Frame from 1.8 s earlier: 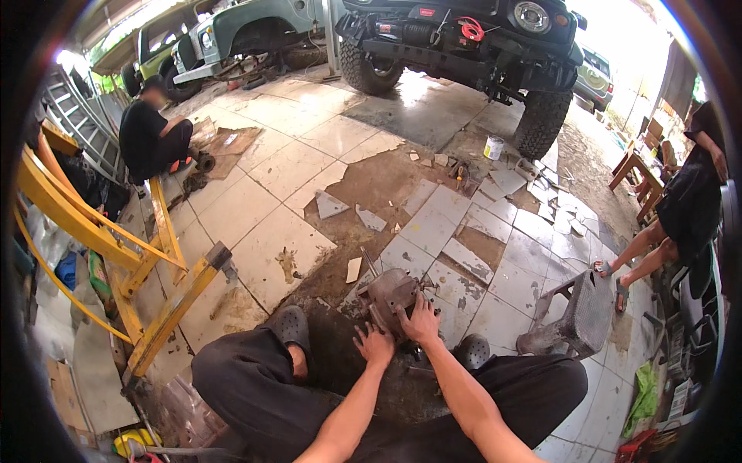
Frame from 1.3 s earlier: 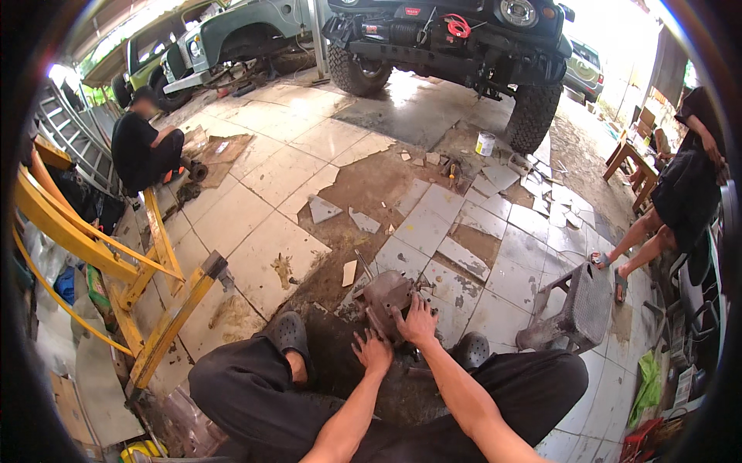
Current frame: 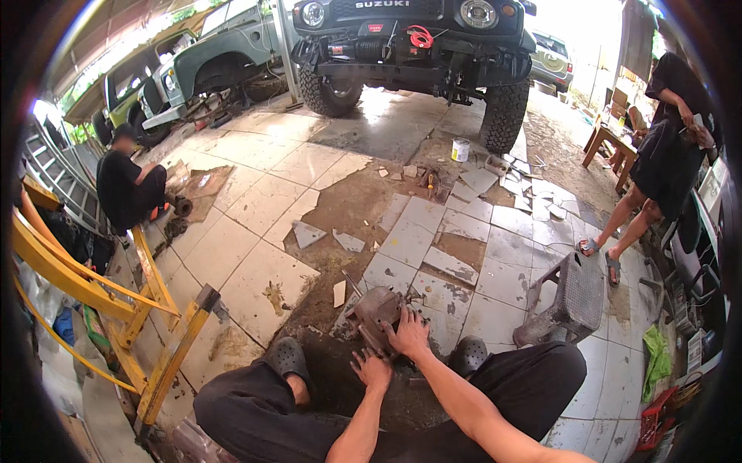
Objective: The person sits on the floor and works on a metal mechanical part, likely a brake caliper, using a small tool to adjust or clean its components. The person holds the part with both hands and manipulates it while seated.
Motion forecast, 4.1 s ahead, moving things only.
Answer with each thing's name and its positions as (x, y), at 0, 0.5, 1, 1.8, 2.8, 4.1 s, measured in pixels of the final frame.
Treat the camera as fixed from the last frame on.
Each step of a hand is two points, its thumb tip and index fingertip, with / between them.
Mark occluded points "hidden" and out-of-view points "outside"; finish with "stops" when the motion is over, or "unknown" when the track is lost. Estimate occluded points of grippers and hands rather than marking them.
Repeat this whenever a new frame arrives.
left hand: (380, 350)/(366, 345) (381, 354)/(367, 348) (380, 349)/(366, 343) (376, 345)/(367, 343) (350, 317)/(370, 327) (381, 310)/(375, 300)
right hand: (384, 323)/(407, 303) (384, 324)/(407, 304) (386, 324)/(409, 303) (385, 323)/(409, 303) (397, 315)/(403, 303) (389, 322)/(391, 314)

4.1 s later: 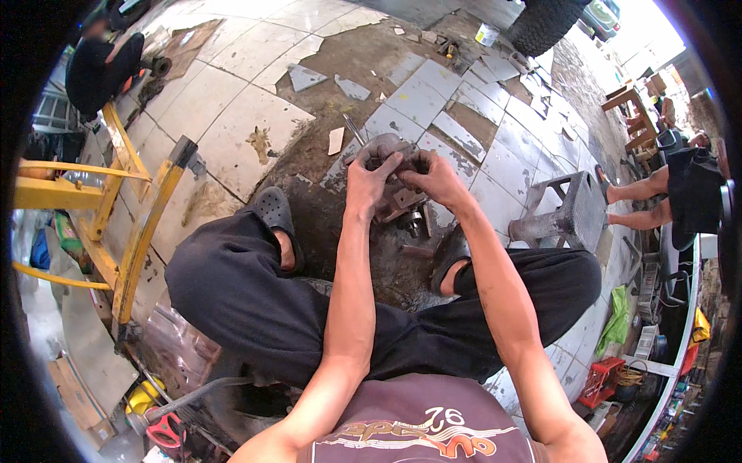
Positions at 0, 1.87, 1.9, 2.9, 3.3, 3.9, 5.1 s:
metal gearbox housing with shaft: (392, 179) (388, 187) (388, 188) (363, 178) (367, 173) (360, 183) (369, 186)
left hand: (400, 157)/(390, 146) (370, 163)/(366, 167) (370, 161)/(366, 167) (327, 171)/(332, 179) (322, 176)/(313, 166) (319, 199)/(306, 201) (360, 156)/(340, 158)
right hand: (404, 173)/(405, 166) (447, 184)/(436, 182) (447, 184)/(436, 182) (406, 135)/(398, 146) (410, 140)/(417, 139) (393, 135)/(395, 131) (404, 188)/(411, 184)

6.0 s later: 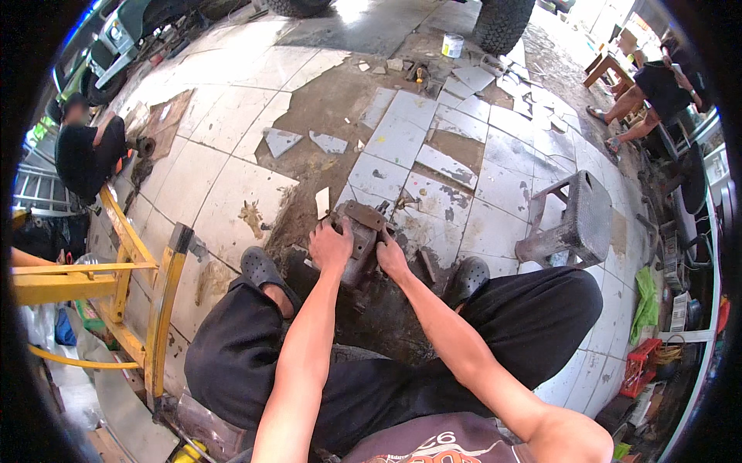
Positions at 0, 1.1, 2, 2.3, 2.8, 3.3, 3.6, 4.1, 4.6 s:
left hand: (346, 221)/(326, 224) (350, 222)/(330, 224) (366, 233)/(341, 219) (365, 239)/(338, 220) (371, 243)/(362, 221) (363, 228)/(337, 212) (364, 228)/(339, 215) (365, 229)/(339, 209) (367, 228)/(341, 207)
right hand: (379, 246)/(386, 224) (375, 252)/(387, 226) (374, 253)/(388, 226) stops

